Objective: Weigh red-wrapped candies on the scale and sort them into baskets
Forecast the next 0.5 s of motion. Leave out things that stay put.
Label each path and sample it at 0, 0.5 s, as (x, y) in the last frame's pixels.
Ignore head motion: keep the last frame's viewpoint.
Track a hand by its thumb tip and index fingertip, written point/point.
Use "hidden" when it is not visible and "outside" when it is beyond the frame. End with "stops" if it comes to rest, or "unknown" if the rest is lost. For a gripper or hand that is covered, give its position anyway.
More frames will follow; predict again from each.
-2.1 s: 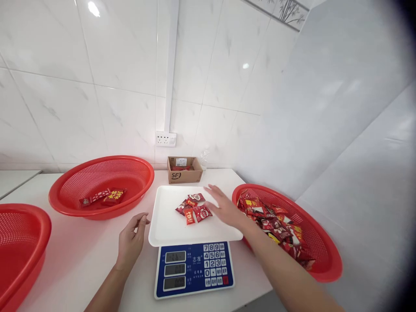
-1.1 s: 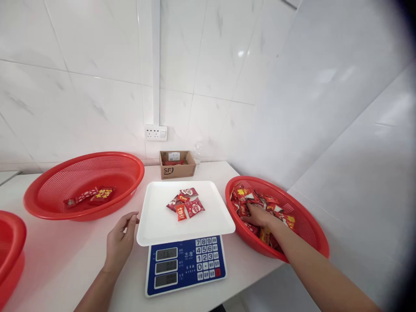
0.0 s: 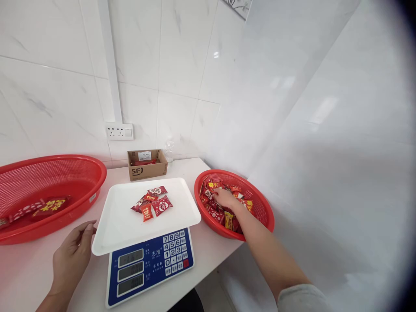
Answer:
handful of red candy packets: (213, 192) (206, 199)
right hand: (211, 196)/(212, 194) (209, 198)/(206, 206)

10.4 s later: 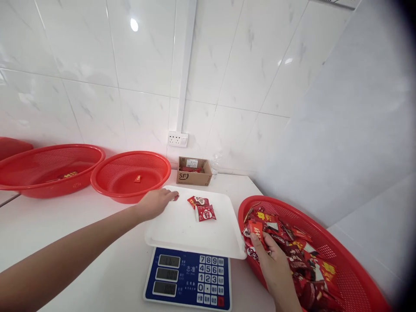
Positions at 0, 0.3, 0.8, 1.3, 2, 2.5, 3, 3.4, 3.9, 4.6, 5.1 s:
dark red and white candy: (175, 198) (160, 174) (145, 187) stops
red and white candy packet: (202, 201) (202, 201) (203, 201) (157, 168) (156, 179) stops
small orange candy: (192, 202) (192, 202) (192, 202) (192, 202) (183, 198) (152, 174) stops
square red candy packet: (205, 212) (205, 212) (205, 212) (205, 212) (205, 212) (205, 212) (207, 212) (139, 178) (135, 182) stops
handful of red candy packets: (254, 236) (254, 236) (254, 235) (254, 236) (254, 235) (253, 237) (255, 236) (254, 236) (216, 211) (200, 212) (196, 212)
left hand: (164, 198)/(175, 198) (165, 178)/(168, 175) (205, 205)/(205, 198) (161, 170)/(164, 166) (184, 200)/(184, 194) (187, 194)/(186, 187) (203, 216)/(210, 210) (154, 180)/(155, 173) (143, 212)/(146, 204) (136, 209)/(142, 205) (139, 210)/(145, 206)
right hand: (251, 232)/(249, 230) (251, 231)/(247, 230) (252, 232)/(247, 230) (251, 233)/(247, 231) (250, 233)/(248, 231) (251, 233)/(247, 232) (251, 234)/(248, 231) (250, 233)/(248, 232) (212, 216)/(211, 216) (201, 210)/(202, 210) (193, 219)/(196, 205)

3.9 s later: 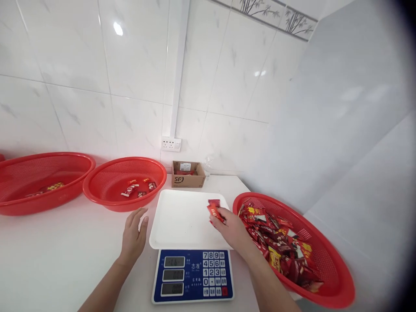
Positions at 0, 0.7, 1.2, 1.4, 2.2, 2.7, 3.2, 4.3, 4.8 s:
handful of red candy packets: (214, 210) (199, 212) (195, 213) (196, 213) (189, 203) (190, 207) stops
left hand: (146, 216)/(147, 210) (138, 215)/(143, 211) (141, 216)/(146, 211) (143, 217)/(149, 214) (143, 218)/(144, 210) (147, 219)/(146, 215) (148, 221)/(145, 217) (151, 227)/(149, 221) (150, 226)/(150, 222)
right hand: (212, 214)/(211, 214) (202, 209)/(202, 210) (195, 218)/(196, 206) (195, 222)/(195, 212) (185, 208)/(188, 201) (249, 220)/(249, 217) unknown

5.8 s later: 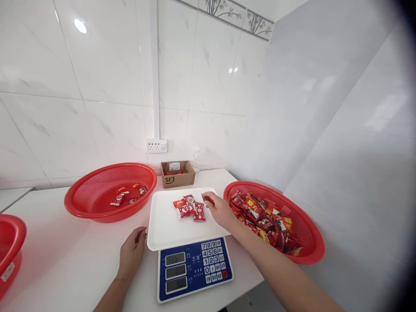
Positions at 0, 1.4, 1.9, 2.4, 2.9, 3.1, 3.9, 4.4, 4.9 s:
red patterned candy packet: (199, 211) (195, 202) (239, 199) hidden hidden hidden hidden hidden hidden
dark red candy packet: (208, 200) (203, 215) (203, 215) (203, 215) (203, 215) (203, 215) hidden hidden hidden
small orange-red candy: hidden hidden hidden hidden (228, 193) (208, 195) (192, 196) hidden hidden
right hand: (207, 201)/(201, 196) (203, 208)/(193, 197) (241, 201)/(241, 202) (231, 214)/(232, 212) (224, 195)/(226, 198) (209, 197)/(208, 201) (178, 219)/(176, 204) (173, 216)/(173, 202) (177, 216)/(179, 194)

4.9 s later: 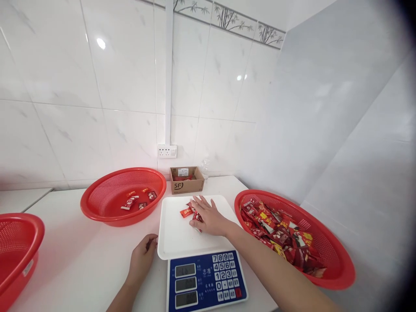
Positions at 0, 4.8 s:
large red plastic basket: (18, 256) outside
left hand: (156, 240)/(159, 240) (79, 217)/(68, 202)
right hand: (188, 224)/(189, 201) (251, 244)/(247, 219)

